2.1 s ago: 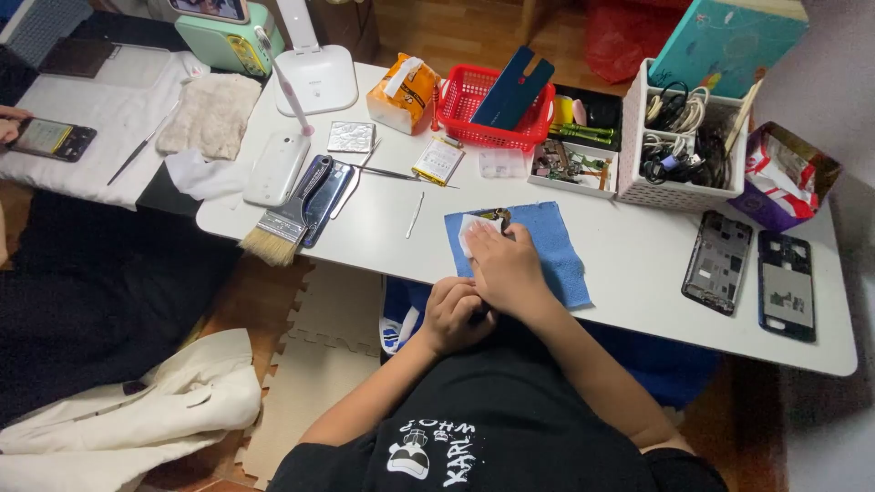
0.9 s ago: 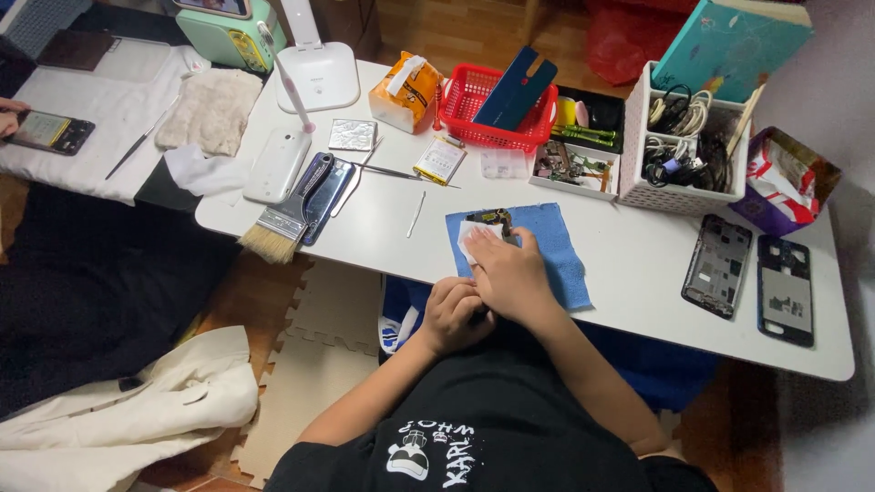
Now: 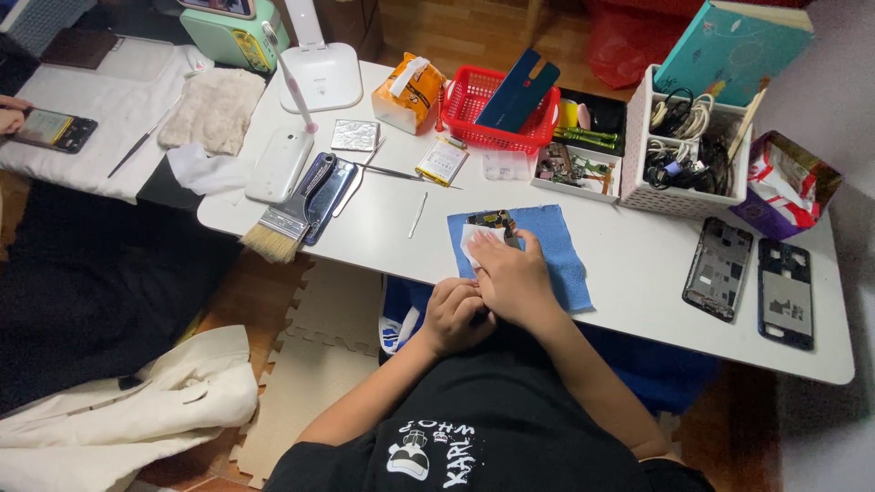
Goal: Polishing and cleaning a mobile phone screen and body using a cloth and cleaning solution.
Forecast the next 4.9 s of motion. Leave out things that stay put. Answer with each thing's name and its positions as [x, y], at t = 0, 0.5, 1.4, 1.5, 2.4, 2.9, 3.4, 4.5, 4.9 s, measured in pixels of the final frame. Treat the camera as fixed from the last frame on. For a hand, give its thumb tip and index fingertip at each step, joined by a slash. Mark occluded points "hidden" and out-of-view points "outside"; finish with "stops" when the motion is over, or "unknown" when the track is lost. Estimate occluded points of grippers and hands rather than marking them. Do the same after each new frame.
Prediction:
phone screen panel: [494, 227] [493, 226] [492, 226] [492, 226] [506, 244] [509, 246] [508, 247] [522, 255] [532, 257]
folded white wipe: [474, 241] [474, 241] [476, 240] [475, 241] [502, 269] [504, 270] [505, 269] [514, 295] [504, 290]
right hand: [476, 267]/[465, 245] [476, 265]/[465, 244] [477, 265]/[467, 244] [479, 268]/[467, 248] [494, 297]/[485, 271] [501, 297]/[491, 273] [502, 293]/[491, 272] [506, 325]/[495, 298] [500, 315]/[486, 297]

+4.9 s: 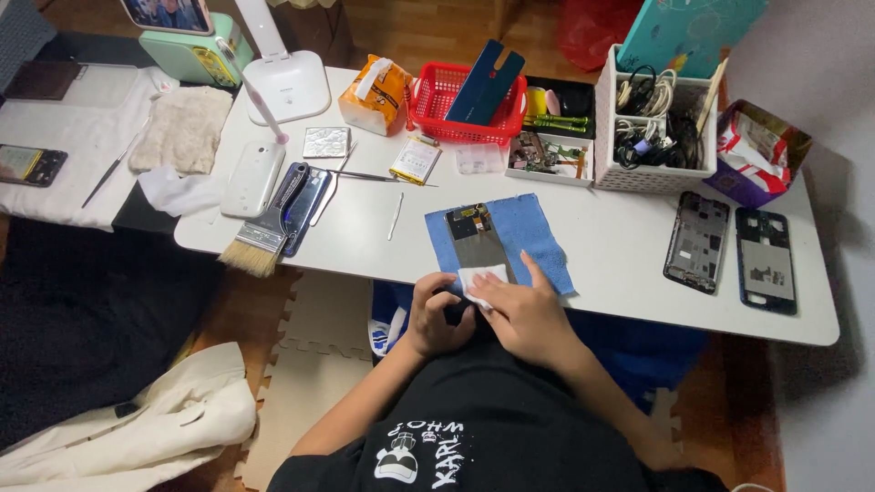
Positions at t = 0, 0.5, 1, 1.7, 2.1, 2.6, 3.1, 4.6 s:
phone screen panel: [479, 250] [482, 239] [482, 239] [482, 239] [482, 239] [482, 239] [482, 239] [463, 241]
folded white wipe: [483, 283] [598, 257] [601, 246] stops
white tissue: [373, 77] [373, 77] [373, 78] [525, 261] [525, 275] [490, 254] [501, 265] [474, 257]
left hand: [472, 306]/[452, 303] [413, 232]/[403, 213] [381, 95]/[341, 60] [504, 302]/[503, 296] [495, 318]/[505, 276] [483, 285]/[476, 237] [472, 294]/[485, 269] [478, 311]/[478, 300]
right hand: [482, 309]/[468, 292] [622, 242]/[606, 246] [621, 247]/[662, 221] [610, 249]/[621, 228] [609, 247]/[612, 230] [606, 248]/[607, 235] [607, 249]/[608, 234] [479, 260]/[472, 260]

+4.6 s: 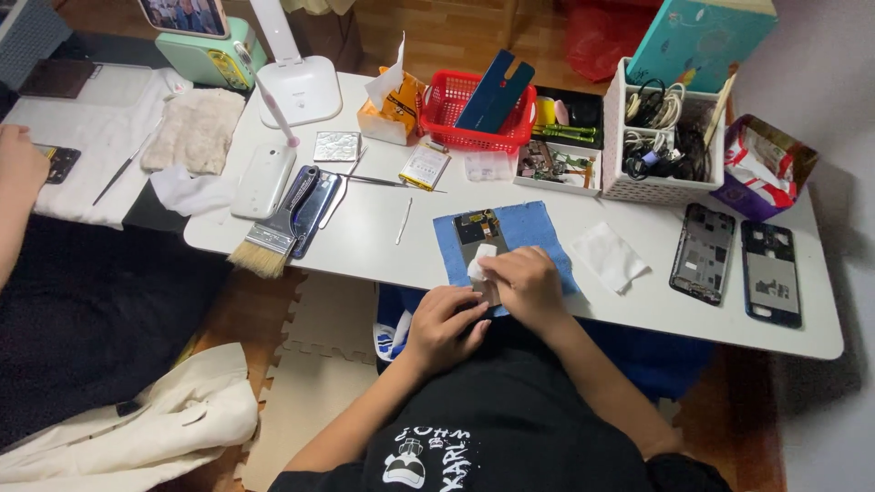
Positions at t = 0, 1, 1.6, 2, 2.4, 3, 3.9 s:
phone screen panel: [483, 249] [480, 235] [491, 252] [498, 260] [495, 267] [489, 251] [505, 253]
white tissue: [483, 264] [466, 246] [488, 264] [509, 285] [500, 253] [486, 269] [542, 257]
left hand: [486, 318]/[487, 307] [477, 311]/[463, 304] [476, 310]/[479, 292] [478, 310]/[483, 292] [477, 308]/[486, 291] [476, 308]/[483, 293] [508, 301]/[502, 290]
right hand: [487, 267]/[481, 267] [465, 252]/[467, 264] [490, 264]/[492, 278] [515, 295]/[515, 302] [505, 260]/[504, 265] [490, 261]/[491, 272] [545, 262]/[544, 253]

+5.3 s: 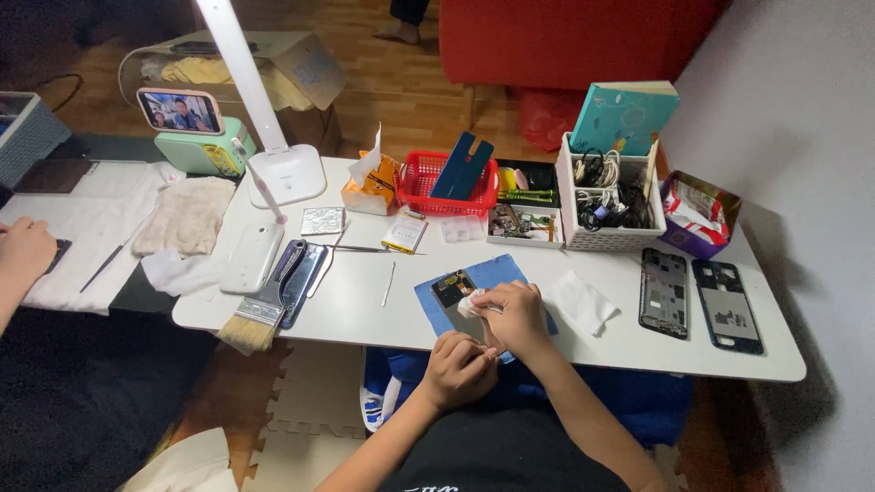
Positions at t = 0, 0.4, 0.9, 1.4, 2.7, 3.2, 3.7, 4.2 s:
white tissue: [472, 305] [481, 313] [495, 336] [488, 343] [485, 327] [489, 334] [496, 339] [492, 345]
left hand: [493, 355]/[490, 357] [493, 354]/[487, 360] [495, 354]/[487, 361] [495, 359]/[480, 354] [495, 357]/[489, 348] [488, 349]/[485, 339] [502, 362]/[494, 342] [485, 339]/[493, 331]
right hand: [475, 308]/[473, 304] [484, 319]/[484, 314] [497, 344]/[495, 343] [493, 354]/[488, 350] [488, 326]/[487, 321] [503, 344]/[492, 329] [500, 344]/[494, 326] [486, 342]/[490, 341]

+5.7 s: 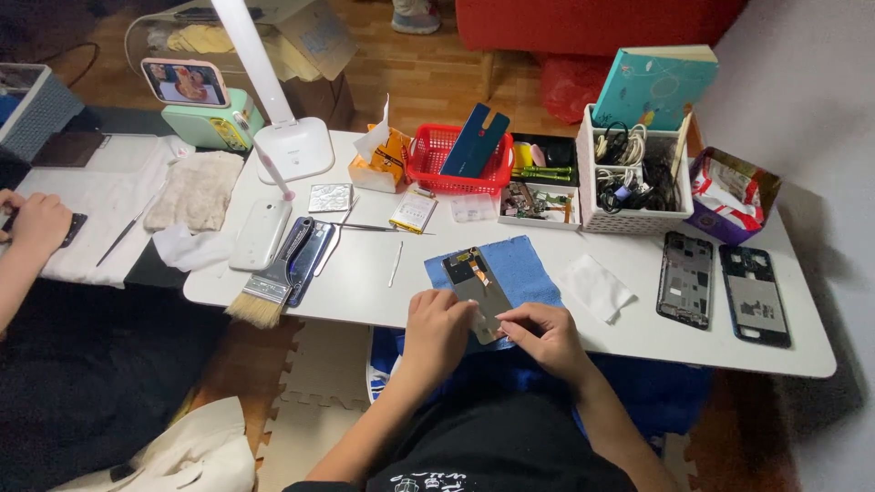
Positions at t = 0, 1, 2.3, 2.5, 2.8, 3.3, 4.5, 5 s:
phone screen panel: [480, 294] [481, 293] [483, 292] [490, 289] [498, 293] [519, 291] [491, 142] [484, 146]
blue microfiber cloth: [513, 282] [513, 282] [513, 282] [513, 282] [513, 282] [500, 314] [493, 293] [493, 293]
left hand: [465, 314]/[473, 312] [344, 275]/[347, 257] [466, 304]/[444, 268] [467, 305]/[445, 268] [468, 304]/[447, 267] [468, 306]/[449, 269] [491, 313]/[472, 262] [492, 319]/[471, 262]
right hand: [499, 323]/[494, 320] [503, 323]/[497, 319] [485, 333]/[503, 292] [502, 331]/[514, 292] [517, 337]/[534, 285] [550, 289]/[551, 299] [508, 104]/[486, 101] [512, 109]/[497, 92]

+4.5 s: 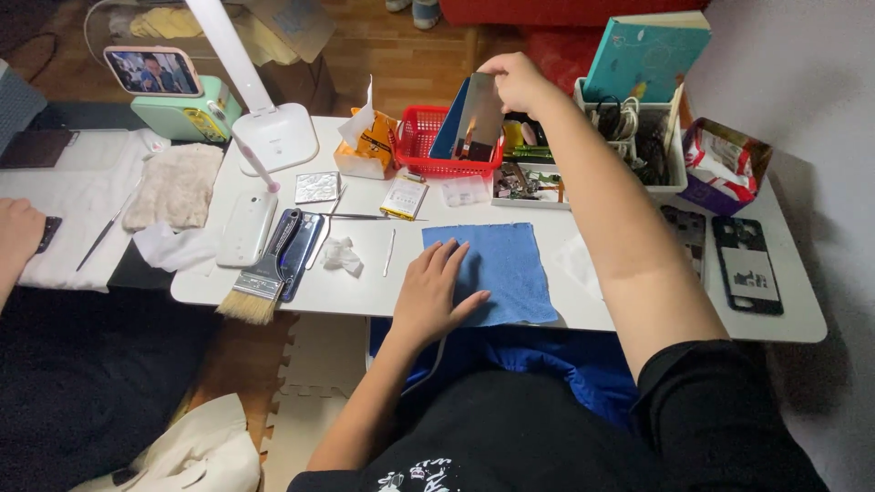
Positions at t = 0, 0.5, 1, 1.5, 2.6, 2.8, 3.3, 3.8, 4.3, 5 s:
phone screen panel: [479, 119] [472, 123] [469, 127] [470, 127] [485, 221] [484, 225] [488, 233] [460, 247] [450, 239] [464, 304]
left hand: [488, 294]/[466, 244] [489, 300]/[465, 244] [489, 301]/[466, 244] [490, 299]/[465, 245] [422, 243]/[469, 219] [430, 245]/[473, 224] [436, 243]/[485, 230] [428, 245]/[468, 239] [414, 245]/[465, 252] [431, 238]/[469, 218]
right hand: [495, 77]/[472, 76] [499, 82]/[483, 65] [486, 93]/[490, 84] [487, 88]/[487, 93] [545, 131]/[478, 127] [534, 142]/[462, 137] [539, 142]/[476, 141] [483, 240]/[455, 201] [430, 370]/[419, 327] [420, 254]/[426, 197]

